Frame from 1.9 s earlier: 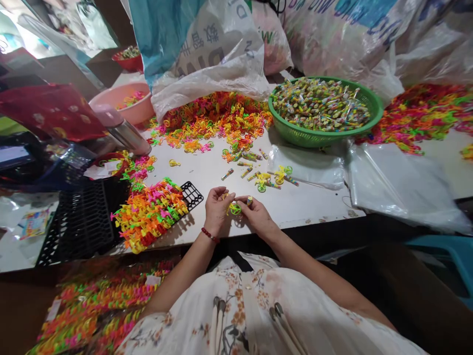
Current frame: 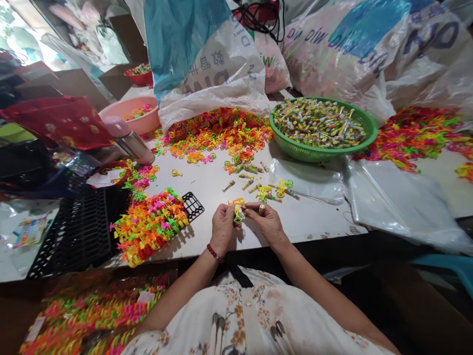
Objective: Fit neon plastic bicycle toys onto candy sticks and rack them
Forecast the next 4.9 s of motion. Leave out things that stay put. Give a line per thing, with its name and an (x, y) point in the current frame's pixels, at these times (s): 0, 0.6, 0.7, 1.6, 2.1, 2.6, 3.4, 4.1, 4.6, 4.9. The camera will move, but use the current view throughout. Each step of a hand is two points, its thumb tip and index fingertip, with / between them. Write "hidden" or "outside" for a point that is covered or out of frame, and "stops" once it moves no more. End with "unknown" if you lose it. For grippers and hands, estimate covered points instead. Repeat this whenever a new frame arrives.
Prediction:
yellow and green bicycle toy: (238, 210) (237, 210) (238, 211) (252, 207) (262, 191) (267, 194) stops
wrapped candy stick: (259, 208) (253, 219) (252, 221) (270, 207) (258, 196) (259, 196) (256, 204) (252, 211) (254, 213) (251, 216)
green and orange bicycle toy: hidden hidden hidden hidden (232, 168) (232, 164) (239, 200) (234, 207) (240, 210) (245, 210)
left hand: (235, 203)/(233, 213) (234, 203)/(231, 212) (236, 202)/(233, 212) (249, 197)/(247, 207) (234, 186)/(234, 187) (234, 166)/(228, 168) (236, 197)/(238, 196) (231, 194)/(230, 200) (238, 196)/(235, 203) (242, 195)/(240, 203)
right hand: (246, 210)/(245, 206) (252, 219)/(239, 216) (255, 222)/(239, 216) (262, 207)/(258, 204) (260, 196)/(256, 185) (253, 196)/(250, 194) (249, 204)/(245, 201) (245, 211)/(241, 212) (246, 212)/(241, 215) (250, 217)/(240, 213)

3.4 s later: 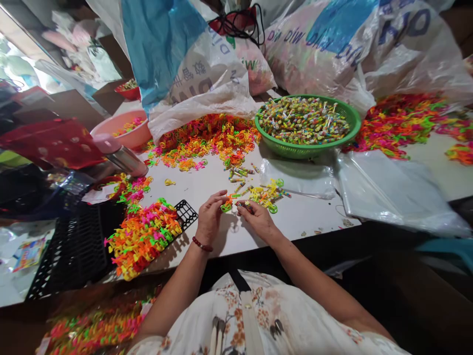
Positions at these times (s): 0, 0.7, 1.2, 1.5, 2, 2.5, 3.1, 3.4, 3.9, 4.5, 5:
wrapped candy stick: (244, 206) (241, 213) (243, 215) (240, 219) hidden hidden hidden hidden hidden hidden hidden
green and orange bicycle toy: (228, 204) (223, 211) (229, 214) (235, 213) (254, 201) hidden hidden hidden hidden hidden hidden
red and orange bicycle toy: hidden hidden hidden hidden hidden (208, 182) (212, 192) (220, 201) (231, 214) (226, 219) (229, 218)
left hand: (225, 202)/(227, 200) (220, 199)/(220, 205) (227, 200)/(225, 207) (231, 199)/(230, 207) (234, 157)/(234, 153) (201, 173)/(199, 177) (214, 193)/(206, 183) (220, 201)/(217, 190) (230, 221)/(229, 212) (223, 219)/(218, 208) (222, 223)/(223, 215)
right hand: (238, 207)/(235, 204) (234, 214)/(232, 216) (235, 216)/(232, 218) (240, 220)/(229, 217) (267, 211)/(255, 200) (234, 215)/(239, 221) (235, 214)/(236, 215) (233, 213)/(232, 209) (227, 225)/(229, 218) (231, 224)/(231, 212) (234, 222)/(232, 211)

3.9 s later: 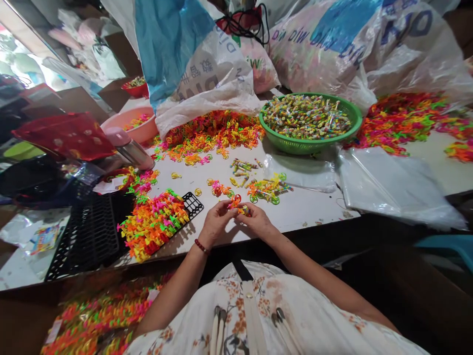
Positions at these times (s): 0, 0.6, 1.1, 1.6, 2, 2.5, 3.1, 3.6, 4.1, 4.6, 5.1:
red and orange bicycle toy: (236, 204) (232, 208) (235, 207) (233, 205) (234, 208) (235, 207) (234, 210) (238, 215) (230, 208) (232, 210) (238, 213)
left hand: (236, 210)/(235, 202) (230, 207)/(225, 198) (229, 211)/(229, 204) (230, 208)/(224, 209) (233, 210)/(227, 209) (232, 210)/(228, 208) (232, 216)/(229, 214) (237, 222)/(235, 220) (227, 208)/(223, 205) (228, 208)/(224, 206) (232, 210)/(231, 206)
right hand: (234, 214)/(234, 208) (237, 213)/(236, 202) (240, 211)/(237, 202) (238, 211)/(238, 206) (240, 212)/(239, 205) (240, 211)/(241, 206) (242, 211)/(240, 208) (247, 207)/(241, 207) unknown

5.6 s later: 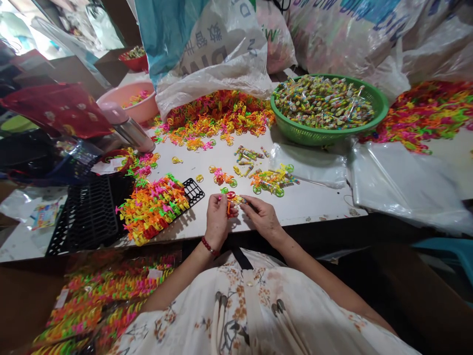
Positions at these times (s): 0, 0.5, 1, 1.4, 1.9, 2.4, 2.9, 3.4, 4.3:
red and orange bicycle toy: (233, 205) (234, 208) (234, 207) (281, 171) (294, 178) stops
green bicycle toy with orange wheel: hidden (225, 192) (225, 192) (225, 191) (220, 196) (220, 193) (226, 196) (227, 200) (242, 192)
left hand: (228, 193)/(226, 199) (230, 194)/(231, 202) (231, 195)/(230, 204) (237, 200)/(237, 197) (223, 198)/(216, 188) (222, 191)/(217, 187) (227, 195)/(222, 188) (227, 195)/(223, 191) (230, 184)/(227, 183)
right hand: (241, 206)/(238, 198) (239, 209)/(235, 207) (237, 216)/(231, 214) (278, 175)/(280, 168) (242, 170)/(242, 171) (240, 183)/(236, 179) (235, 197)/(232, 196) (236, 203)/(232, 197) (251, 195)/(246, 192)

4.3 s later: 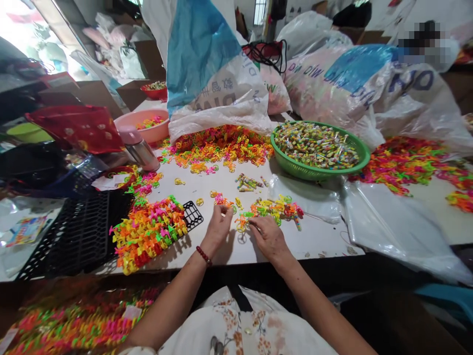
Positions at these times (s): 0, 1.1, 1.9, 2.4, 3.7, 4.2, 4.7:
green bicycle toy with orange wheel: (243, 222) (246, 211) stops
orange bicycle toy with green wheel: (227, 204) (228, 214) (227, 226) (226, 230) (228, 244) (217, 226) (193, 196)
left hand: (231, 211)/(227, 210) (224, 213)/(219, 201) (224, 213)/(222, 216) (221, 215)/(219, 219) (223, 223)/(222, 223) (192, 219)/(195, 218) (179, 209)/(183, 201)
right hand: (250, 225)/(246, 221) (235, 221)/(235, 220) (238, 225)/(236, 223) (236, 231)/(234, 230) (235, 247)/(231, 242) (222, 228)/(220, 232) (189, 203)/(188, 201)

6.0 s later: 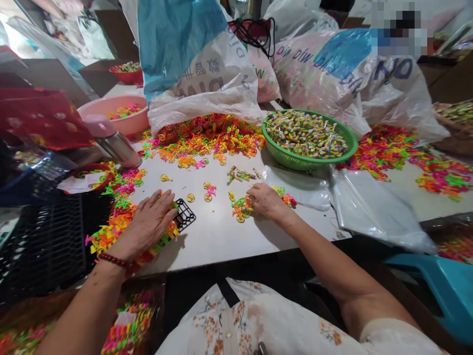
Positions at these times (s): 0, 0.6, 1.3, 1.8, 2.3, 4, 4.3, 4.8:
black plastic rack filled with neon bicycle toys: (140, 233) (160, 238) (157, 234) (160, 236) (159, 234) (156, 232) (155, 233) (160, 236)
green and yellow bicycle toy on a candy stick: (251, 201) (231, 203) (194, 208) (189, 208) (195, 205) (197, 207) hidden hidden
left hand: (173, 210)/(175, 195) (191, 222)/(194, 204) (190, 223)/(193, 203) (176, 211)/(176, 189) (191, 220)/(196, 200) stops
right hand: (253, 196)/(248, 199) (239, 209)/(237, 211) (195, 212)/(189, 212) (197, 213)/(191, 214) (193, 210)/(190, 212) (199, 211)/(196, 212) unknown

